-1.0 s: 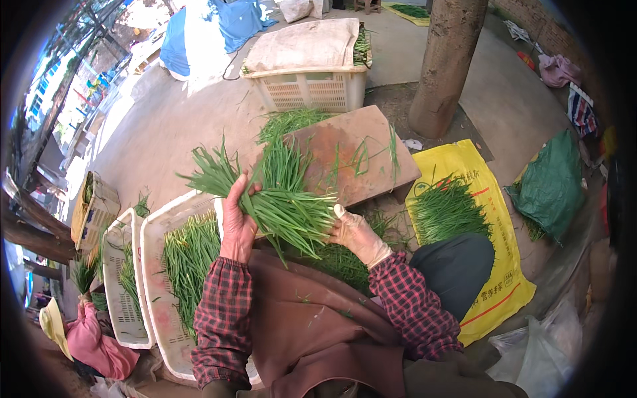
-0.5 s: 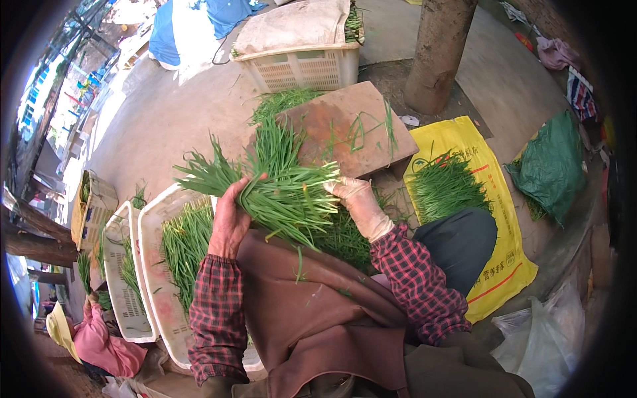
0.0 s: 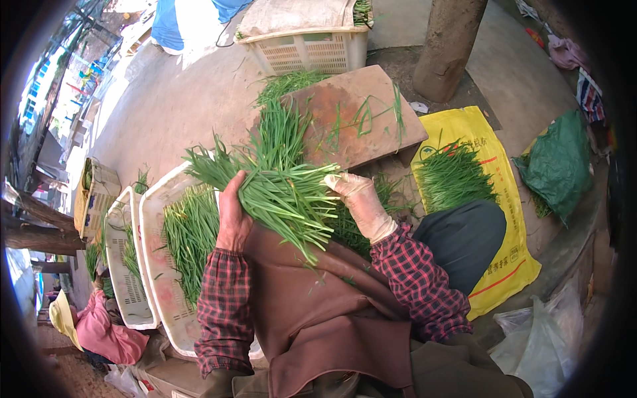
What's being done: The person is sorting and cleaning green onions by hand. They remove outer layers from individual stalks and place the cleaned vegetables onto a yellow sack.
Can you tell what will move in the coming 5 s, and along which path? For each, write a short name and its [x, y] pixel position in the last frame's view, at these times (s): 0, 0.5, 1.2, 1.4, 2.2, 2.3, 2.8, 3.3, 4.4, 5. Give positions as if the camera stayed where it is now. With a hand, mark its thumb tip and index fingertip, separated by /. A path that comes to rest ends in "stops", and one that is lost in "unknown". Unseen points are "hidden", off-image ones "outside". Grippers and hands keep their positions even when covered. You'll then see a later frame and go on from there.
bunch of green onions: [264, 191] [253, 189] [245, 189] [249, 191] [255, 190] [255, 191] [255, 191] [239, 190] [243, 199] [246, 200]
left hand: [242, 172]/[253, 171] [227, 174]/[228, 168] [213, 180]/[217, 170] [218, 179]/[222, 169] [225, 178]/[235, 169] [226, 178]/[234, 170] [226, 180]/[233, 172] [204, 182]/[214, 171] [214, 188]/[225, 177] [223, 190]/[232, 182]
right hand: [331, 179]/[323, 178] [313, 197]/[317, 195] [346, 205]/[349, 188] [323, 210]/[315, 182] [302, 224]/[297, 202] [301, 225]/[296, 202] [313, 201]/[307, 195] [327, 211]/[325, 200] [315, 198]/[316, 179] [345, 197]/[344, 185]

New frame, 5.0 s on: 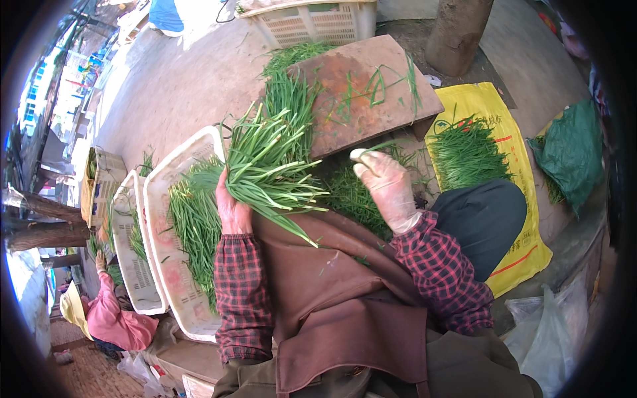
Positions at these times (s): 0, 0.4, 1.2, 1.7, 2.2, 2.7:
bunch of green onions: [254, 174] [264, 169] [264, 170] [246, 173] [249, 175] [240, 178]
left hand: [228, 165]/[238, 156] [238, 163]/[250, 154] [238, 160]/[248, 152] [219, 162]/[230, 153] [224, 163]/[236, 151] [216, 169]/[230, 158]
right hand: [360, 169]/[359, 156] [307, 186]/[308, 180] [304, 188]/[304, 168] [374, 187]/[372, 186] [326, 193]/[328, 151] [368, 183]/[365, 178]

